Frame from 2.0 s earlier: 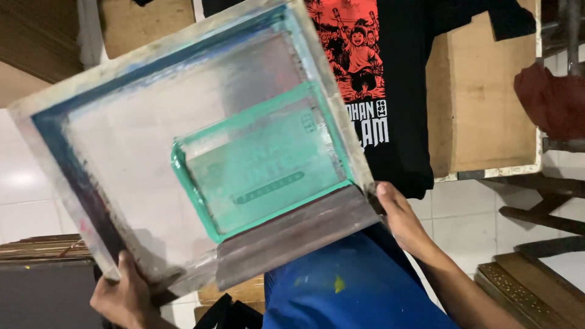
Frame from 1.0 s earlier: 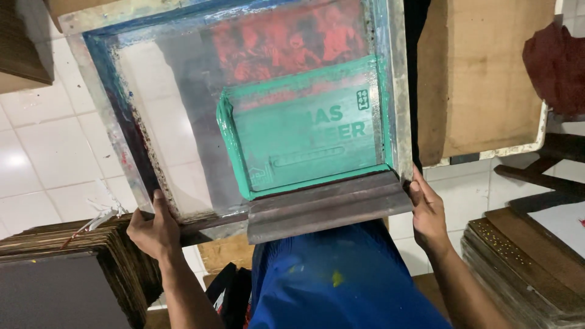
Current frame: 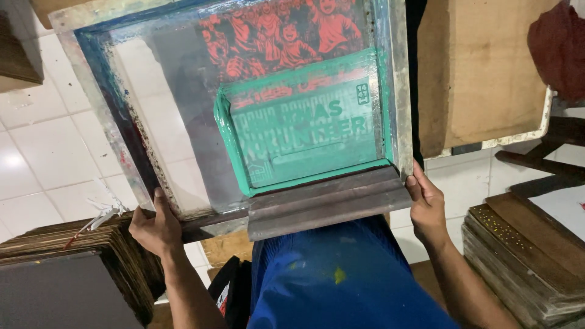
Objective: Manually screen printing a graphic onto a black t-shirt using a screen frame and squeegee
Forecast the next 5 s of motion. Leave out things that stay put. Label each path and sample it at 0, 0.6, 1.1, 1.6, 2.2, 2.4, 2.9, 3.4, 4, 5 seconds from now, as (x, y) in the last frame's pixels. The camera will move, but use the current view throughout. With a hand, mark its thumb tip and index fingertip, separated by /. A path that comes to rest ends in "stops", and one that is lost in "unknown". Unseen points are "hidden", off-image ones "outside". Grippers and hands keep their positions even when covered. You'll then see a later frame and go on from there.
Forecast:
left hand: (152, 193)/(161, 219) (156, 193)/(165, 218) (157, 192)/(161, 216) (157, 191)/(159, 217) (158, 192)/(159, 220) (159, 191)/(158, 219) (158, 197)/(149, 205) (235, 239)/(217, 227) (238, 219)/(240, 241) (240, 223)/(242, 229)
right hand: (412, 177)/(412, 158) (410, 177)/(412, 157) (405, 178)/(407, 158) (405, 178)/(408, 157) (409, 177)/(411, 159) (420, 138)/(418, 123) (414, 110)/(411, 91) (409, 112)/(406, 89) (414, 115)/(409, 88) (410, 112)/(406, 88)

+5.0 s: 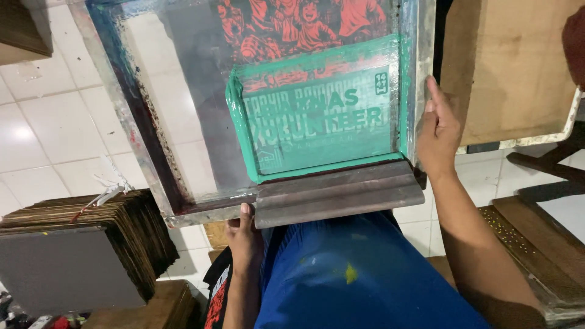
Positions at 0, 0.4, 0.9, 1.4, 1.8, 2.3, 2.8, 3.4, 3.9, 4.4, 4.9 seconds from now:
screen printing frame with green ink: (270, 87) (268, 84) (258, 87) (258, 82) (276, 83) (283, 84) (271, 86) (268, 84) (275, 90) (277, 83) (277, 80)
dark wooden squeegee: (338, 195) (340, 194) (335, 196) (333, 189) (338, 156) (337, 119) (322, 120) (335, 151) (330, 76) (335, 155) (335, 196)
left hand: (247, 209)/(248, 214) (254, 205)/(253, 198) (248, 205)/(246, 203) (255, 203)/(254, 209) (261, 200)/(246, 202) (263, 206)/(247, 199) (253, 206)/(247, 203) (261, 210)/(248, 205) (262, 201)/(247, 204) (261, 204)/(248, 201) (244, 206)/(222, 206)
right hand: (431, 106)/(429, 79) (433, 106)/(433, 80) (432, 110)/(440, 85) (334, 195)/(318, 184) (333, 167)/(334, 160) (330, 129)/(328, 121) (322, 116)/(307, 109) (330, 152)/(323, 147) (328, 91)/(317, 80) (331, 160)/(321, 152) (333, 203)/(324, 195)

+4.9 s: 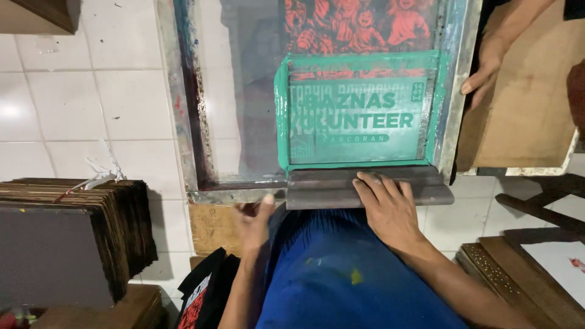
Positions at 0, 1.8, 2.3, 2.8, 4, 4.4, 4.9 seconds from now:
screen printing frame with green ink: (318, 78) outside (179, 311) (176, 141) (297, 68) (294, 64) (303, 66)
dark wooden squeegee: (367, 187) outside (322, 323) (290, 222) (353, 173) stops
right hand: (364, 194)/(357, 185) (337, 232)/(349, 234) (355, 231)/(361, 229) (371, 155)/(371, 172) (437, 162)/(439, 142) (435, 160)/(438, 141) (434, 155)/(440, 134)

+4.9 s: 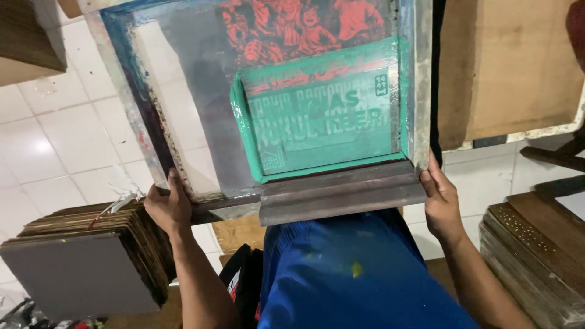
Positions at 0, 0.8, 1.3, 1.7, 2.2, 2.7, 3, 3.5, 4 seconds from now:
left hand: (171, 171)/(174, 197) (168, 172)/(172, 198) (172, 174)/(173, 196) (172, 171)/(172, 193) (176, 172)/(173, 194) (174, 171)/(173, 194) (176, 173)/(172, 191) (242, 219)/(215, 203) (225, 204)/(235, 216)
right hand: (424, 169)/(429, 145) (422, 172)/(427, 147) (421, 173)/(425, 149) (434, 112)/(435, 88) (431, 107)/(438, 78) (430, 106)/(431, 81) stops

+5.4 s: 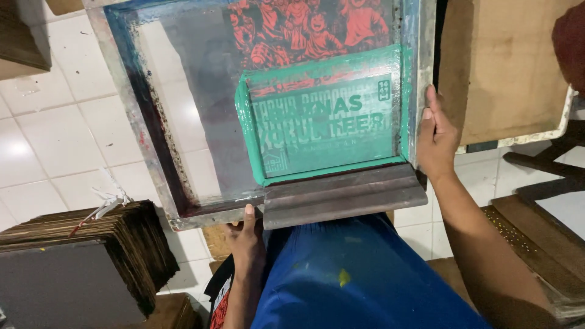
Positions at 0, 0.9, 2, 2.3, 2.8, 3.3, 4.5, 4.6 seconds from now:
screen printing frame with green ink: (272, 91) (264, 97) (284, 89) (289, 90) (276, 89) (273, 94) (286, 91) (284, 93)
dark wooden squeegee: (345, 196) (342, 196) (349, 161) (347, 175) (334, 63) (338, 79) (340, 140) (342, 163)
left hand: (247, 207)/(236, 203) (247, 206)/(233, 203) (260, 200)/(236, 199) (260, 203)/(234, 201) (249, 206)/(236, 203) (248, 209)/(232, 206) (257, 206)/(232, 205) (256, 202)/(232, 202)
right hand: (428, 112)/(431, 90) (426, 114)/(431, 92) (343, 171)/(344, 163) (342, 183)/(342, 174) (332, 69)/(315, 50) (339, 83)/(321, 76) (341, 144)/(327, 135) (343, 167)/(329, 159)

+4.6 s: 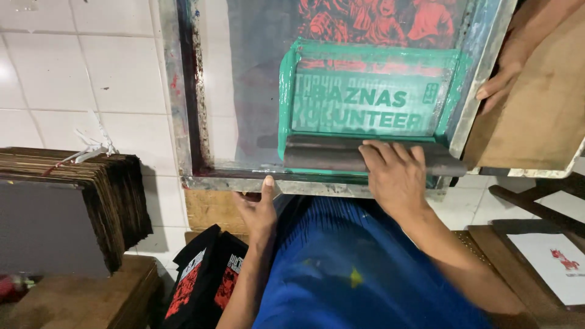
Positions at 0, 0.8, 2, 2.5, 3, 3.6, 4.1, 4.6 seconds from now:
screen printing frame with green ink: (327, 73) (320, 70) (163, 266) (170, 315) (160, 192) (321, 58) (326, 50) (323, 50)
dark wooden squeegee: (375, 156) (362, 190) (299, 307) outside (278, 259) (367, 178) (368, 171) (366, 172)
left hand: (272, 177)/(246, 173) (202, 131)/(196, 132) unknown
right hand: (374, 161)/(363, 150) (466, 174)/(449, 181) (347, 220)/(364, 226) (364, 240)/(382, 241) (366, 179)/(370, 198) (467, 174)/(466, 154) (462, 163)/(466, 142) (459, 162)/(464, 139)

